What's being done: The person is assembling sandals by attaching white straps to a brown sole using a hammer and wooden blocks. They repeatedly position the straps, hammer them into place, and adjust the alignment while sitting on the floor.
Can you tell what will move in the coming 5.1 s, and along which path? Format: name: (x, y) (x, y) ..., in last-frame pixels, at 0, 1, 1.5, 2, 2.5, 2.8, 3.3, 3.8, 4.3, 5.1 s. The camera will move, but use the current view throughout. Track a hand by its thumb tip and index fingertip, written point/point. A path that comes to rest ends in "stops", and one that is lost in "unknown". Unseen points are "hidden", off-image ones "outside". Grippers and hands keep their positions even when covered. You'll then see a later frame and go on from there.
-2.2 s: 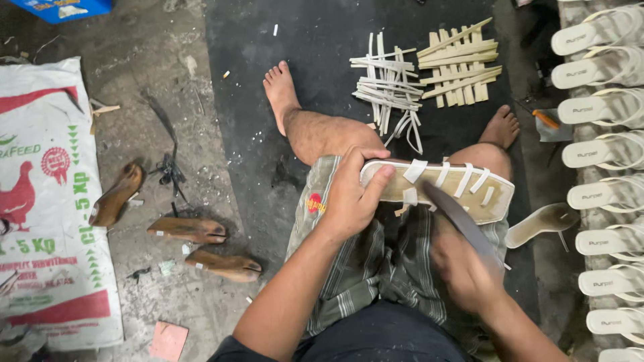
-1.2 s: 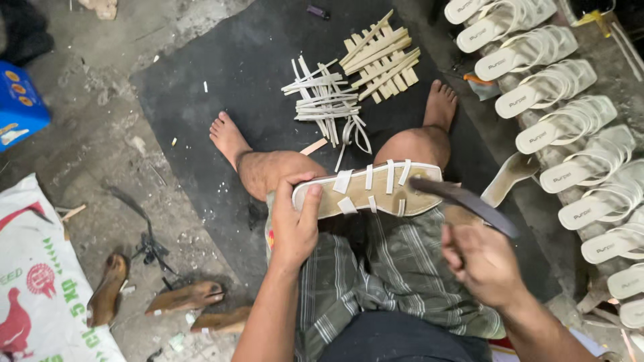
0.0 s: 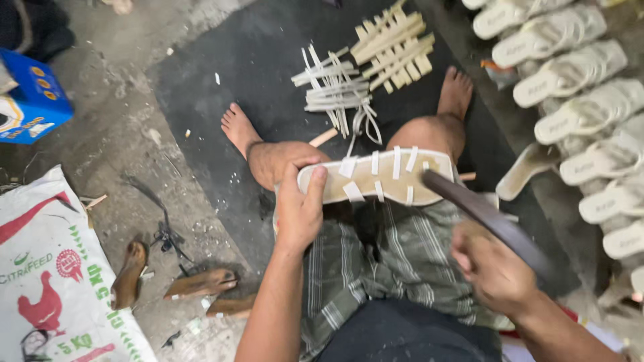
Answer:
white multi-strap sandal: (376, 178) (352, 204) (282, 244) (373, 185) (359, 190) (352, 186) (373, 185) (394, 187) (356, 176) (550, 93)
wooden-handled hammer: (488, 226) (470, 277) stops
brown wooden shoe last: hidden hidden hidden hidden hidden hidden hidden hidden (366, 207) (468, 298)
flat tan strip: hidden hidden (441, 174) (505, 152) (382, 192) (378, 192) (378, 192) (403, 186) hidden hidden
left hand: (320, 170)/(317, 161) (275, 209)/(264, 184) (204, 231)/(187, 211) (306, 195)/(294, 180) (332, 183)/(312, 165) (341, 187)/(314, 169) (334, 185)/(310, 168) (398, 209)/(424, 146) (296, 188)/(330, 149) (353, 193)/(393, 155)
right hand: (469, 242)/(454, 249) (481, 243)/(472, 244) (434, 181)/(434, 179) (543, 177)/(545, 175) (428, 189)/(420, 182) (378, 192)/(379, 165) (414, 197)/(411, 166) (440, 196)/(437, 158) (379, 276)/(390, 213) (503, 229)/(476, 207)

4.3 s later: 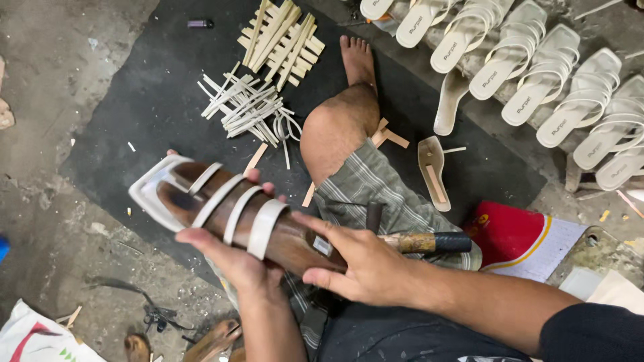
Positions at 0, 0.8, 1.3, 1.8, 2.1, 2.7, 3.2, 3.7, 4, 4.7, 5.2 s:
white multi-strap sandal: (216, 211) (316, 65) outside outside outside hidden hidden hidden hidden hidden hidden
brown wooden shoe last: (264, 226) (382, 271) (382, 271) (350, 278) (334, 281) (309, 287) (317, 220) (292, 242) (329, 265) (319, 273) (314, 280)
white sole with toe strap: hidden outside outside outside outside (98, 233) (135, 276) (192, 236) (265, 232) (256, 241) (274, 213)
left hand: (182, 243)/(223, 180) (243, 219)/(284, 158) (337, 225)/(326, 206) (337, 220)/(327, 204) (319, 205)/(293, 185) (107, 209)/(175, 164) (214, 244)/(249, 187) (255, 223)/(306, 182) (294, 238)/(358, 212) (318, 244)/(290, 213) (313, 251)/(307, 222)
right hand: (313, 281)/(302, 214) (390, 190)/(364, 177) outside outside outside (377, 267)/(344, 260) (375, 233)/(364, 198) (359, 234)/(345, 203) (345, 175)/(334, 164) (347, 189)/(336, 179) (329, 206)/(311, 209)

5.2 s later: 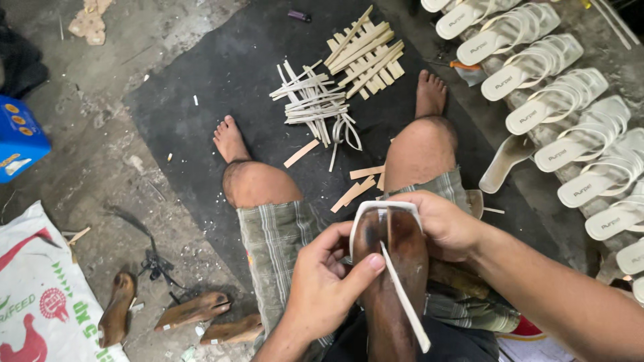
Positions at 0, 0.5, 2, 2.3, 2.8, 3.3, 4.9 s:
brown wooden shoe last: (390, 287) (389, 291) (358, 309) (359, 322) (358, 329) outside (347, 213)
white sole with toe strap: (382, 208) (377, 214) (346, 227) (347, 240) (347, 251) (352, 335) (340, 171)
left hand: (379, 259)/(375, 230) (372, 263)/(364, 240) (349, 280)/(335, 237) (347, 290)/(343, 246) (345, 299)/(338, 256) outside/(353, 319) (409, 35)/(430, 41)
right hand: (396, 223)/(374, 219) (407, 230)/(386, 230) (415, 258)/(412, 264) (404, 266)/(401, 268) (411, 274)/(406, 276) (416, 345)/(393, 310) (342, 82)/(339, 77)

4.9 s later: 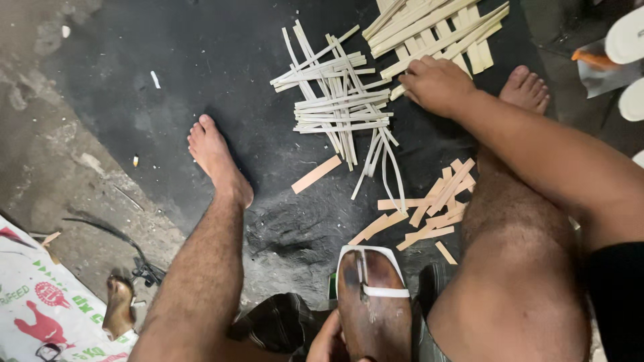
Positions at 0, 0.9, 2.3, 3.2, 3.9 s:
brown wooden shoe last: (374, 312) (374, 288) outside outside outside
white sole with toe strap: (372, 251) (369, 232) outside outside outside
wide white strap: (443, 55) (517, 31) outside outside outside
left hand: (561, 56)/(589, 52) outside/(605, 0) outside outside outside
right hand: (392, 91)/(388, 77) (458, 70)/(465, 56) outside outside outside

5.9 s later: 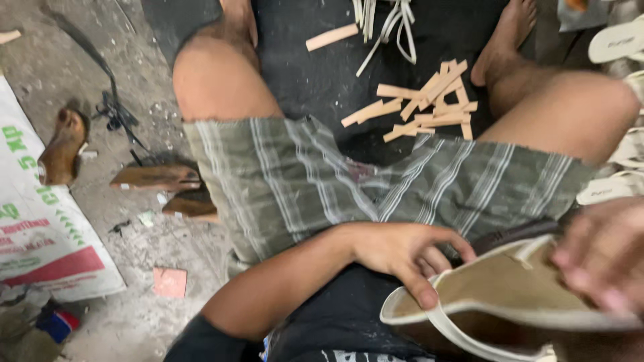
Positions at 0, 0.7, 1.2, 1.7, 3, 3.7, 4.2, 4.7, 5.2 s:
brown wooden shoe last: (513, 337) (394, 145) (373, 123) (381, 133) (374, 129) (393, 149) (415, 261) (421, 240) (454, 240)
white sole with toe strap: (498, 287) (389, 78) (368, 74) (379, 76) (370, 79) (395, 69) (415, 96) (443, 134) (454, 154)
wide white strap: (473, 342) (399, 180) (388, 153) (390, 169) (388, 163) (393, 183) (417, 263) (415, 284) (442, 274)
thin white strap: hidden hidden (401, 33) (409, 28) (400, 13) (449, 2) (379, 188) (413, 216) (454, 213)
left hand: (446, 313)/(487, 260) (387, 148)/(382, 134) (371, 127)/(357, 117) (378, 139)/(372, 121) (370, 136)/(361, 122) (389, 148)/(381, 119) (425, 204)/(419, 171) (401, 206)/(410, 178) (403, 190)/(406, 189)
right hand: (593, 281)/(576, 283) outside (406, 18)/(414, 31) (415, 15)/(413, 19) outside outside (396, 203)/(382, 161) (452, 219)/(469, 181) (504, 215)/(489, 169)

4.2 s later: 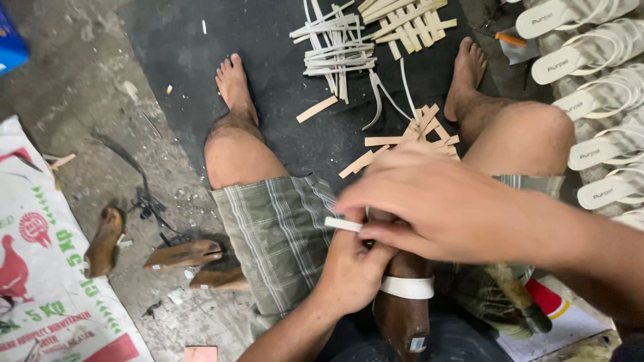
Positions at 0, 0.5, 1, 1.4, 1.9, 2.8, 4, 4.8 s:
brown wooden shoe last: (404, 287) (405, 266) (443, 263) (457, 259) (464, 254) (380, 272) (380, 257) (375, 116)
white sole with toe strap: (377, 148) (399, 174) (421, 187) (434, 189) (442, 183) (365, 190) (373, 198) (396, 76)
wide white strap: (406, 288) (408, 307) (441, 298) (453, 295) (458, 293) (392, 316) (396, 318) (377, 114)
thin white strap: (347, 225) (399, 247) (437, 238) (455, 234) (451, 241) (385, 261) (379, 270) (383, 87)
left hand: (400, 234)/(392, 207) (377, 238)/(387, 214) (381, 225)/(387, 224) (393, 225)/(400, 224) (389, 225)/(388, 216) (379, 276)/(368, 217) (396, 282)/(383, 225) (369, 81)/(378, 96)
right hand: (362, 235)/(342, 204) (436, 244)/(443, 208) (483, 232)/(463, 194) (504, 225)/(477, 193) (502, 229)/(476, 197) (426, 252)/(420, 239) (414, 256)/(383, 247) (405, 110)/(412, 110)

